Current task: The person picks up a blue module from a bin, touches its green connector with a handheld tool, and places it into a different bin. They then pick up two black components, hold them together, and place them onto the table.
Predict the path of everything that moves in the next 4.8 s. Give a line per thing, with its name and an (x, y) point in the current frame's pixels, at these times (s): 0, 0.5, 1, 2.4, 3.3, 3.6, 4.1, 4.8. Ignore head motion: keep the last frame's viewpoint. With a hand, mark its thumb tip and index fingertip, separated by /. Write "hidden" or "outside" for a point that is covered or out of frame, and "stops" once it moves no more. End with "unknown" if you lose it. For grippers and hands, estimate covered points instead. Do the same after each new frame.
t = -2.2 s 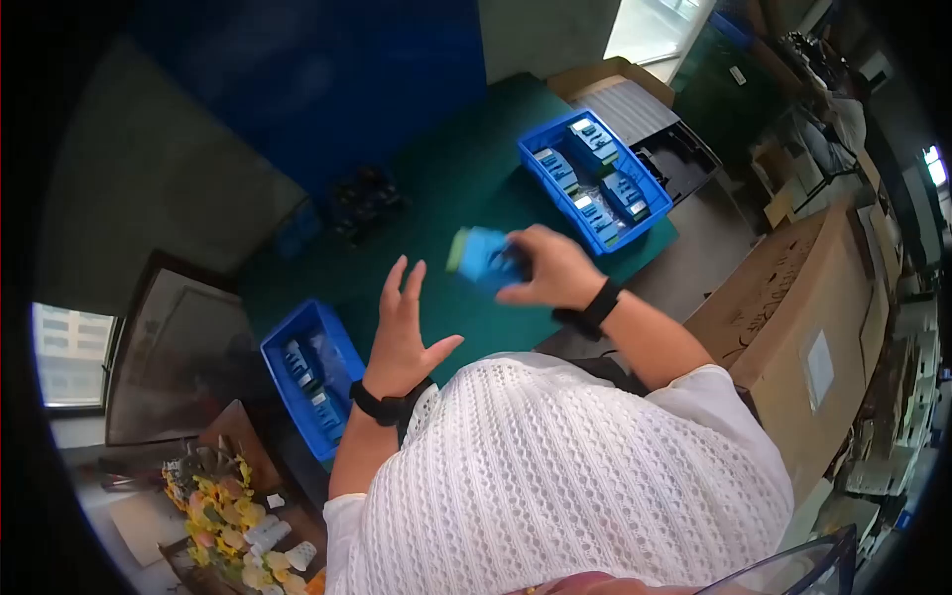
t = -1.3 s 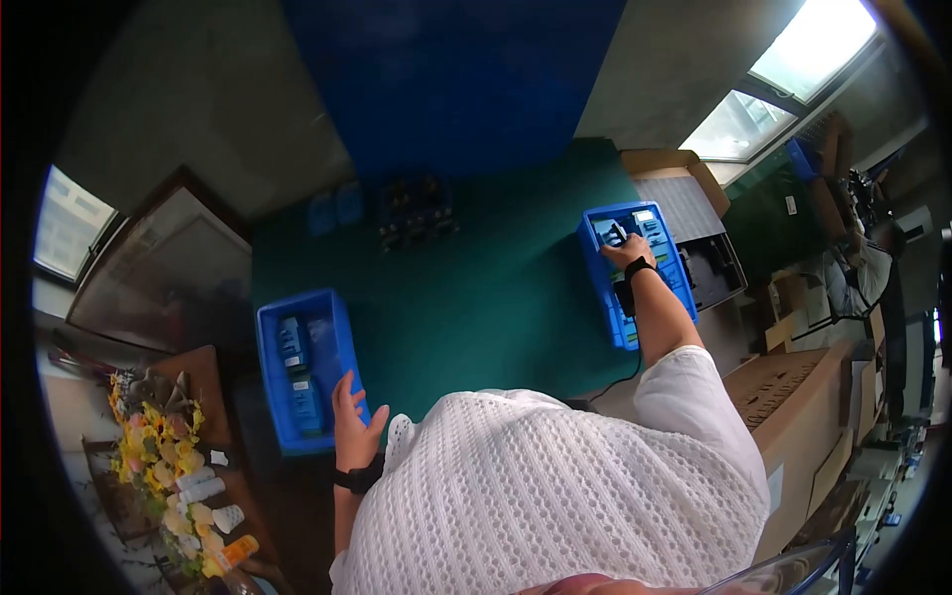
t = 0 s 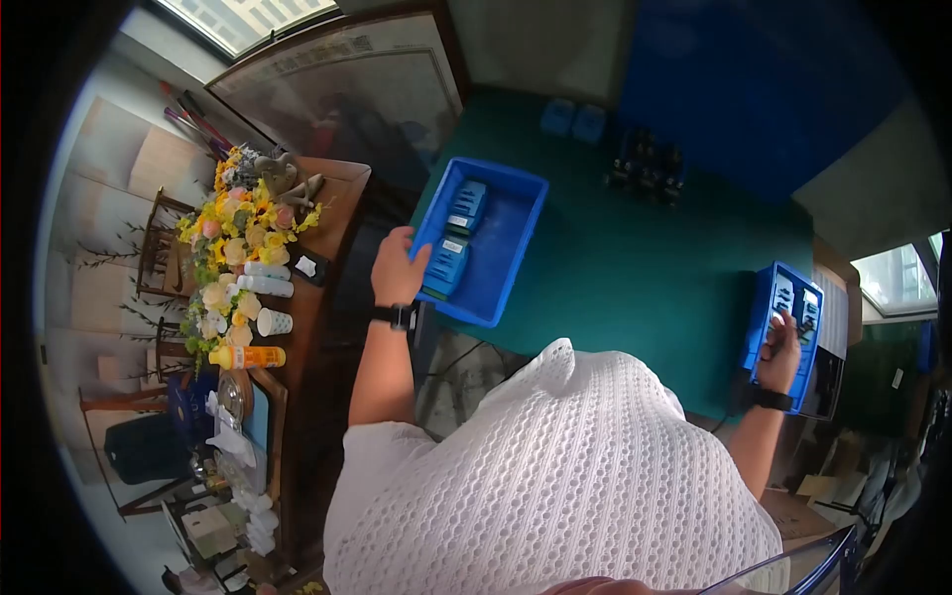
blue module with green connectors: (446, 265) (460, 258) (496, 235) (714, 352) stops
black tester screwdriver: (787, 315) (744, 347) (758, 339) (832, 424) (820, 418) (822, 421) (818, 415) (811, 426)
left hand: (425, 247)/(408, 229) (472, 285)/(439, 251) (471, 234)/(510, 212) (695, 365)/(725, 343) (687, 364)/(725, 345) (688, 365)/(728, 348) (689, 364)/(731, 348) (684, 368)/(721, 351)
right hand: (790, 318)/(783, 311) (740, 334)/(731, 327) (755, 324)/(743, 316) (832, 444)/(818, 402) (807, 431)/(803, 392) (811, 436)/(806, 395) (805, 429)/(798, 392) (797, 432)/(792, 399)

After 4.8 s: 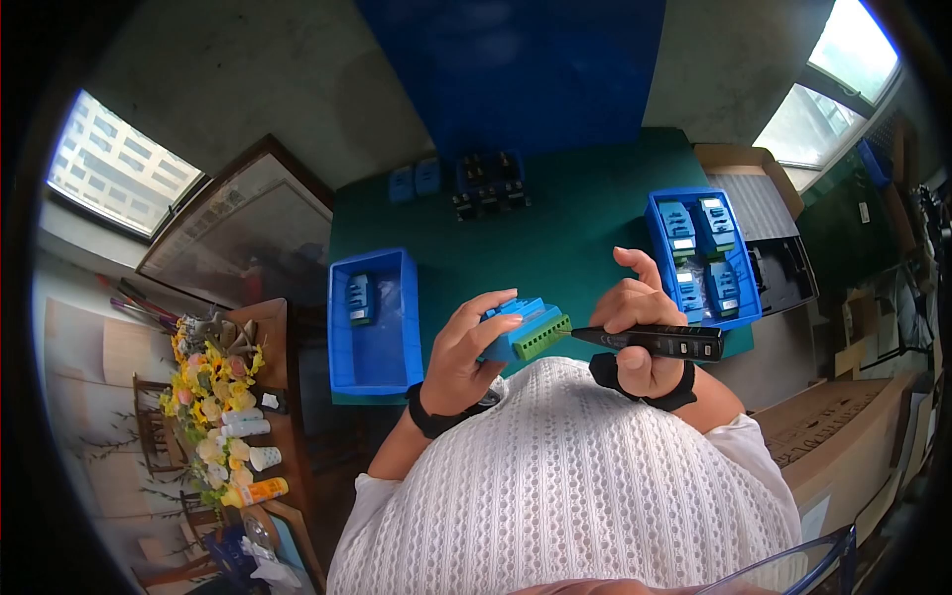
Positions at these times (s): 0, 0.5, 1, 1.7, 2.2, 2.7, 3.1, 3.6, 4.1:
blue module with green connectors: (524, 329) (523, 330) (523, 330) (524, 330) (512, 323) (523, 345) stops
black tester screwdriver: (649, 341) (635, 346) (628, 349) (626, 356) (652, 320) (644, 307) (642, 306) (638, 307) (621, 325)
left hand: (517, 351)/(518, 320) (510, 352)/(519, 321) (509, 349)/(520, 318) (514, 347)/(522, 320) (514, 341)/(493, 291) (514, 359)/(504, 303) (523, 366)/(510, 306) (527, 371)/(516, 307) (530, 375)/(508, 303)
right hand: (612, 360)/(608, 326) (601, 370)/(596, 333) (596, 373)/(592, 335) (594, 385)/(590, 342) (644, 343)/(629, 302) (630, 319)/(615, 292) (620, 320)/(615, 293) (611, 321)/(609, 291) (564, 336)/(602, 309)

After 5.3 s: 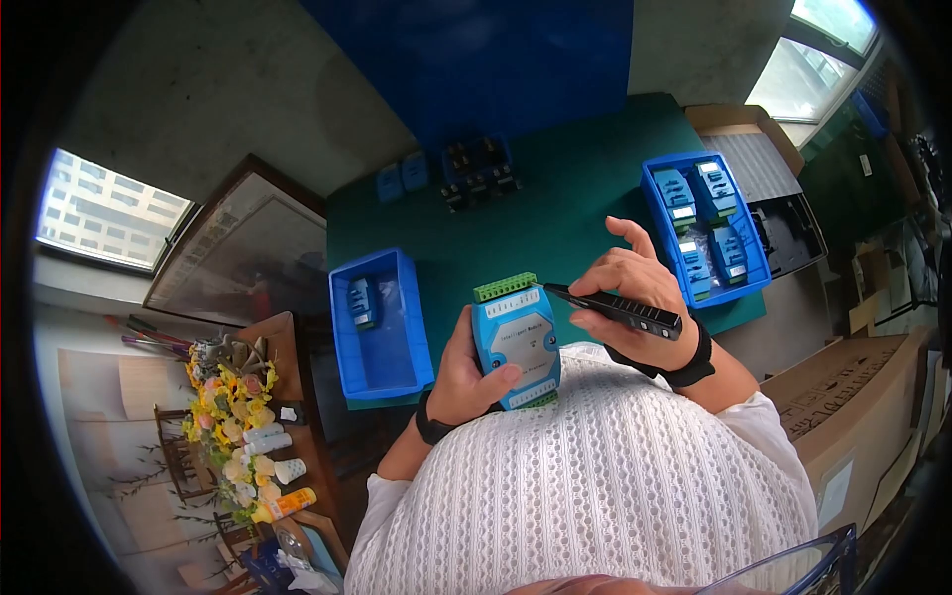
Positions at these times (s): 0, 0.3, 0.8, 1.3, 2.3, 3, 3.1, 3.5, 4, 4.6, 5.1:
black tester screwdriver: (613, 306) (612, 311) (614, 319) (617, 318) (619, 336) (606, 332) (603, 332) (602, 339) (595, 340) (590, 351) (587, 356)
left hand: (519, 368)/(500, 304) (523, 367)/(504, 306) (524, 371)/(508, 309) stops
right hand: (565, 322)/(580, 297) (565, 325)/(576, 300) (573, 325)/(573, 309) (571, 336)/(578, 312) (566, 350)/(577, 326) (552, 354)/(572, 323) (553, 348)/(568, 322) (554, 349)/(564, 330) (543, 360)/(563, 330) (545, 360)/(554, 343) (538, 369)/(549, 345)

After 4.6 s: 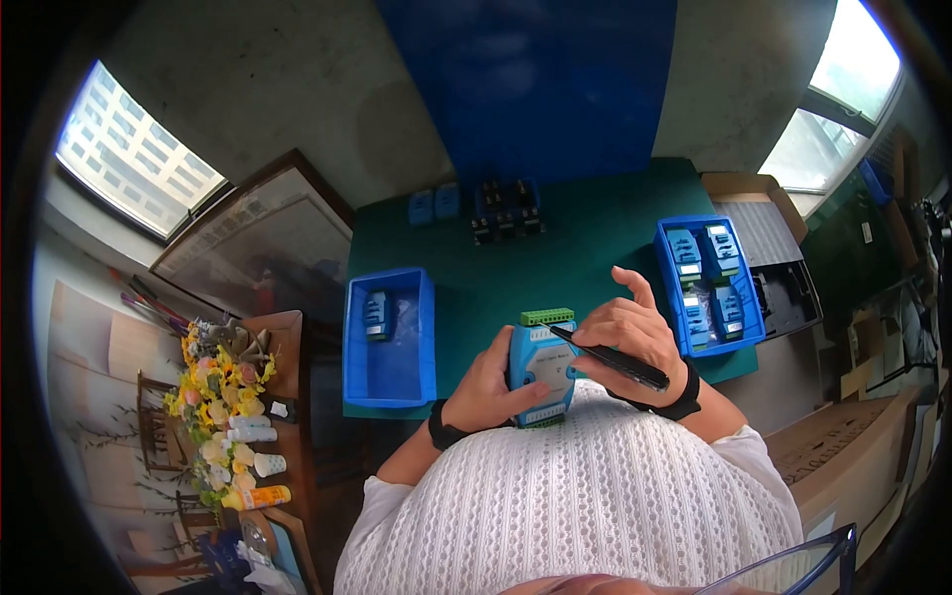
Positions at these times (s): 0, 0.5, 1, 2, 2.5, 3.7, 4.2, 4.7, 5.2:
blue module with green connectors: (543, 369) (541, 371) (491, 312) (491, 306) (492, 304) (490, 304) (487, 306) (488, 307) (496, 310)
black tester screwdriver: (610, 357) (608, 360) (651, 287) (604, 354) (597, 357) (592, 363) (591, 364) (589, 367) (587, 377)
left hand: (551, 387)/(531, 332) (549, 394)/(530, 332) (467, 312)/(505, 293) (430, 303)/(510, 288) (431, 302)/(509, 290) (432, 307)/(504, 289) (431, 314)/(498, 289) (431, 312)/(498, 289) (438, 311)/(509, 296)
right hand: (570, 363)/(582, 347) (564, 369)/(577, 348) (645, 284)/(635, 267) (591, 367)/(580, 347) (578, 373)/(571, 348) (557, 387)/(569, 353) (553, 387)/(569, 354) (554, 393)/(570, 359) (557, 397)/(556, 369)

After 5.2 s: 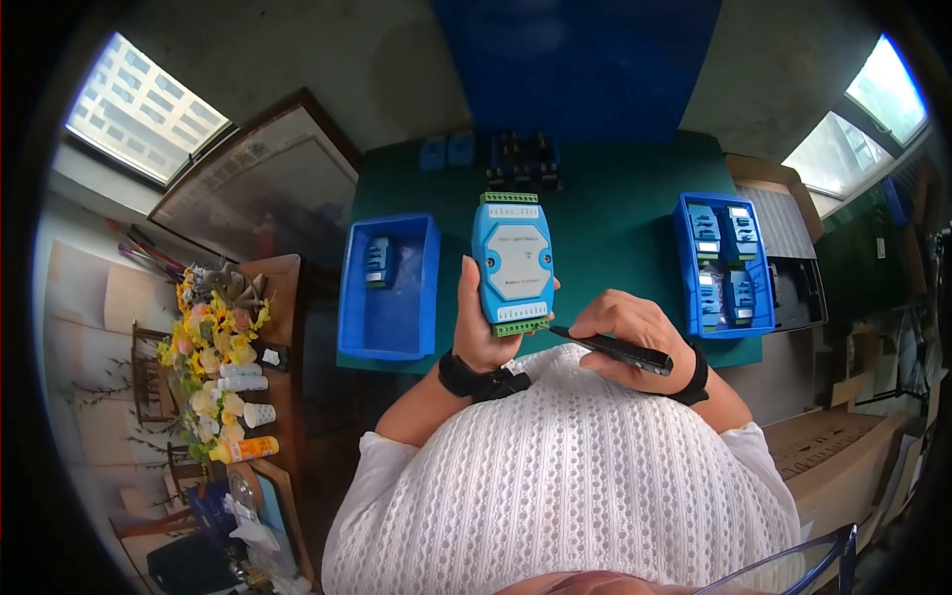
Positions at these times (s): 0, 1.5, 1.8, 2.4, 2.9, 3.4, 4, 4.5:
black tester screwdriver: (611, 348) (599, 352) (599, 357) (598, 357) (595, 360) (595, 367) (593, 365) (595, 350)
right hand: (577, 367)/(578, 336) (562, 375)/(570, 338) (569, 370)/(568, 343) (566, 371)/(564, 343) (563, 374)/(559, 347) (565, 378)/(561, 352) (565, 378)/(557, 352) (545, 377)/(573, 336)

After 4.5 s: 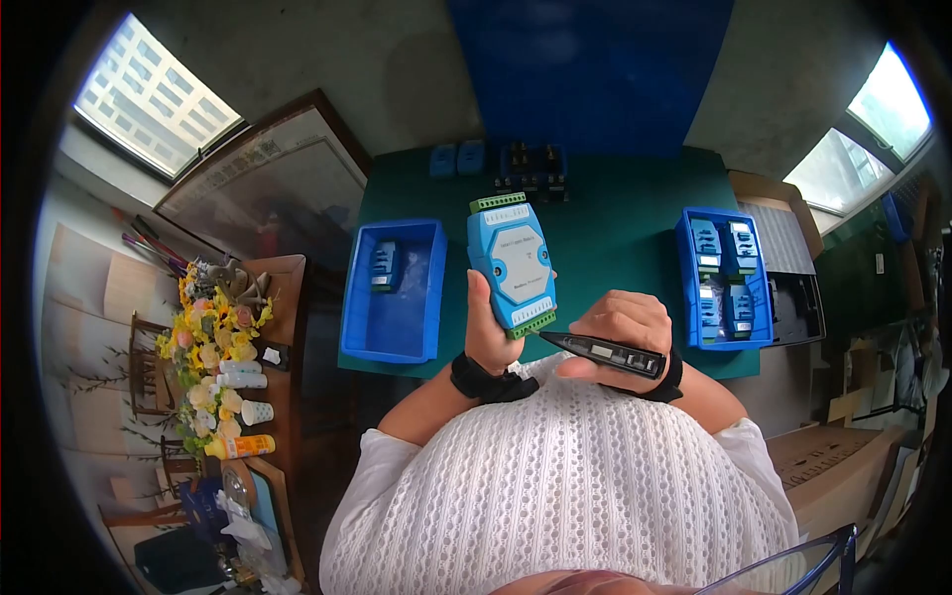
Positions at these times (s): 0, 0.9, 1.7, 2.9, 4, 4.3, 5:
blue module with green connectors: (513, 265) (507, 264) (495, 260) (460, 275) (443, 279) stops
black tester screwdriver: (602, 351) (601, 351) (580, 357) (536, 374) (511, 366) (506, 362) (492, 363)
left hand: (460, 272)/(528, 249) (450, 281)/(518, 248) (436, 274)/(508, 244) (410, 261)/(480, 267) (397, 264)/(467, 263) stops
right hand: (554, 376)/(581, 337) (551, 380)/(585, 339) (529, 383)/(565, 342) (503, 367)/(513, 348) (477, 357)/(495, 340) (471, 353)/(490, 334) (457, 353)/(474, 334)

